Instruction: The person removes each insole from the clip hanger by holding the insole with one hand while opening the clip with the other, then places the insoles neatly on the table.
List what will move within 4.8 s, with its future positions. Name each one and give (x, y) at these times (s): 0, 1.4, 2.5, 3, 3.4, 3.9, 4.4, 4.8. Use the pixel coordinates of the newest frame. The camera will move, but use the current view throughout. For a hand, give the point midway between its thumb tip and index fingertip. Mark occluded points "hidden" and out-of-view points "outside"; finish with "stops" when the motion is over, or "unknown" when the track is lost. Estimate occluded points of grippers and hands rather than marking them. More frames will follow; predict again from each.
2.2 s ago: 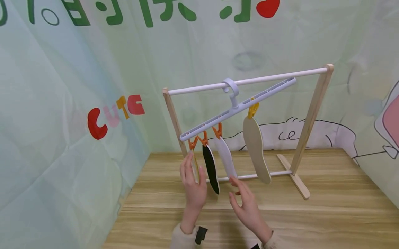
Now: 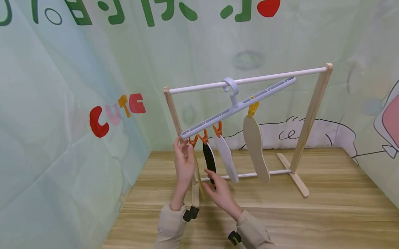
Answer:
gray insole with yellow edge: (199, 174) (199, 174) (201, 178) (201, 182) (202, 184) (202, 187) (207, 188) (213, 187)
left hand: (180, 140) (180, 143) (187, 143) (188, 145) (189, 145) (188, 145) (188, 143) (186, 142)
right hand: (197, 175) (195, 176) (196, 180) (198, 182) (198, 184) (199, 186) (204, 186) (209, 189)

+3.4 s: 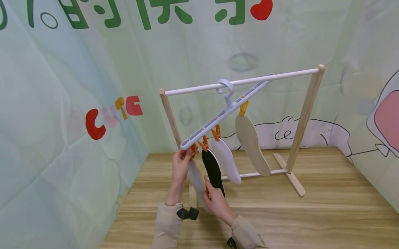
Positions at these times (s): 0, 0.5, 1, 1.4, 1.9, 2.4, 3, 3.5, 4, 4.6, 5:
gray insole with yellow edge: (198, 185) (199, 188) (204, 188) (209, 187) (220, 188) (232, 188) (254, 187) (268, 187) (275, 192) (281, 201) (285, 206)
left hand: (186, 146) (184, 146) (184, 144) (182, 143) (180, 144) (179, 149) (184, 163) (189, 167) (189, 169) (188, 172) (188, 172)
right hand: (195, 185) (196, 187) (201, 187) (206, 189) (217, 189) (230, 189) (252, 190) (264, 191) (273, 191) (279, 196) (284, 201)

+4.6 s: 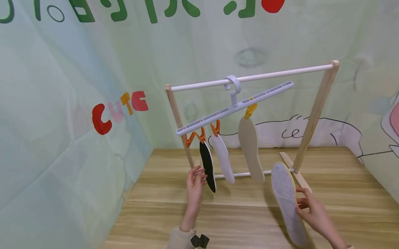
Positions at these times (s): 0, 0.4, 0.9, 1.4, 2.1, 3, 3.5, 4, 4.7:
gray insole with yellow edge: (288, 203) (292, 207) (297, 212) (297, 217) stops
left hand: (193, 169) (193, 169) (195, 170) (196, 169) (192, 162) (192, 151) (193, 145) (194, 139) (194, 136)
right hand: (285, 196) (290, 201) (294, 205) (295, 208) (293, 205) (280, 188) (270, 184) (257, 180) (225, 174)

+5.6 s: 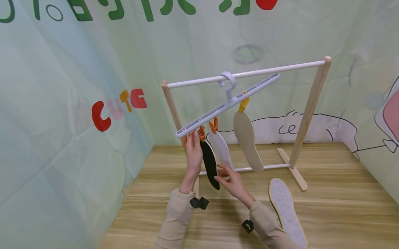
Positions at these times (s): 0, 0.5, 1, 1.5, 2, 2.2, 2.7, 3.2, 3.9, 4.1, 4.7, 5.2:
black insole: (210, 165) (210, 167) (210, 169) (211, 171) (211, 173) (211, 174) (215, 175) (221, 174) (235, 176) (240, 179) (257, 181) (277, 178)
left hand: (190, 129) (190, 128) (191, 130) (193, 129) (192, 130) (192, 130) (190, 131) (189, 130) (188, 133) (188, 135) (190, 140) (191, 145)
right hand: (208, 171) (208, 171) (209, 174) (209, 174) (211, 177) (211, 177) (216, 179) (220, 178) (233, 177) (238, 181) (256, 185) (274, 184)

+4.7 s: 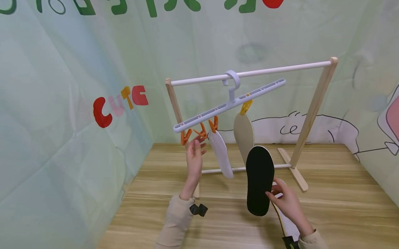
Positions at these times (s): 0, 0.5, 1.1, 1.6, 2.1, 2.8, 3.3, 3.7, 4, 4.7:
black insole: (259, 181) (278, 178) (290, 180) (289, 196) (289, 204) (288, 210) (289, 212) (293, 211) stops
left hand: (192, 138) (193, 143) (193, 145) (192, 145) (193, 144) (194, 144) (196, 141) (198, 140) (199, 137) (199, 127)
right hand: (258, 184) (276, 184) (289, 184) (288, 192) (288, 197) (288, 202) (290, 203) (287, 196) (274, 189) (240, 173)

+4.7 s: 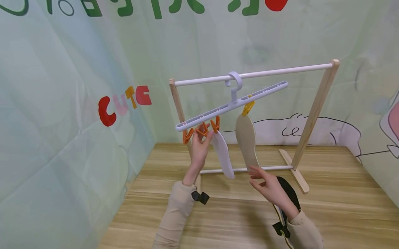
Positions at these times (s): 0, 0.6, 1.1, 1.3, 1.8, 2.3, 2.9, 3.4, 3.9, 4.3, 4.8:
white insole: (223, 154) (223, 154) (223, 157) (223, 159) (222, 162) (222, 163) (222, 163) (223, 164) (224, 167) (229, 168) (239, 169)
right hand: (241, 173) (225, 160) (218, 160) (217, 160) (215, 166) (215, 167) (216, 166) (217, 168) (218, 172) (224, 173) (232, 173)

